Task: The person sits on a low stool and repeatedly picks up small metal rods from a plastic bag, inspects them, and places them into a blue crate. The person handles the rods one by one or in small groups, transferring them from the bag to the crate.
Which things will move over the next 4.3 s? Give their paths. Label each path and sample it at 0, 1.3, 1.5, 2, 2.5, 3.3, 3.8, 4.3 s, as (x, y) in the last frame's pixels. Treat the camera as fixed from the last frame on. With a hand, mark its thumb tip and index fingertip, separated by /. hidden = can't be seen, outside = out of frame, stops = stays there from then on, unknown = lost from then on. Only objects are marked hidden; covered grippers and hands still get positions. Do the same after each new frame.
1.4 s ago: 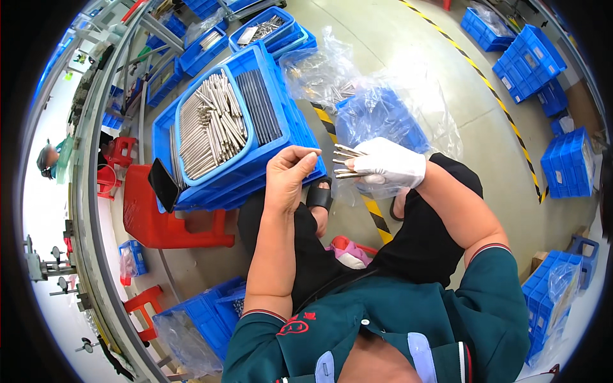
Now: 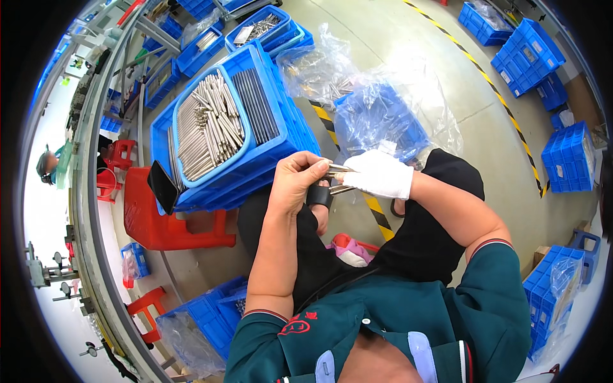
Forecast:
bunch of thin metal rods: (339, 178) (342, 175) (343, 174) (361, 144) (339, 151) (342, 180) (341, 144) (343, 140)
left hand: (326, 166)/(326, 164) (327, 160)/(331, 162) (329, 159)/(332, 160) (314, 146)/(322, 150) (331, 137)/(343, 125) (331, 137)/(329, 143) (309, 136)/(317, 143) (318, 141)/(325, 146)
right hand: (338, 180)/(352, 182) (337, 175)/(355, 182) (337, 174)/(355, 181) (363, 152)/(360, 161) (328, 126)/(330, 125) (332, 176)/(333, 186) (347, 151)/(344, 162) (349, 149)/(353, 154)

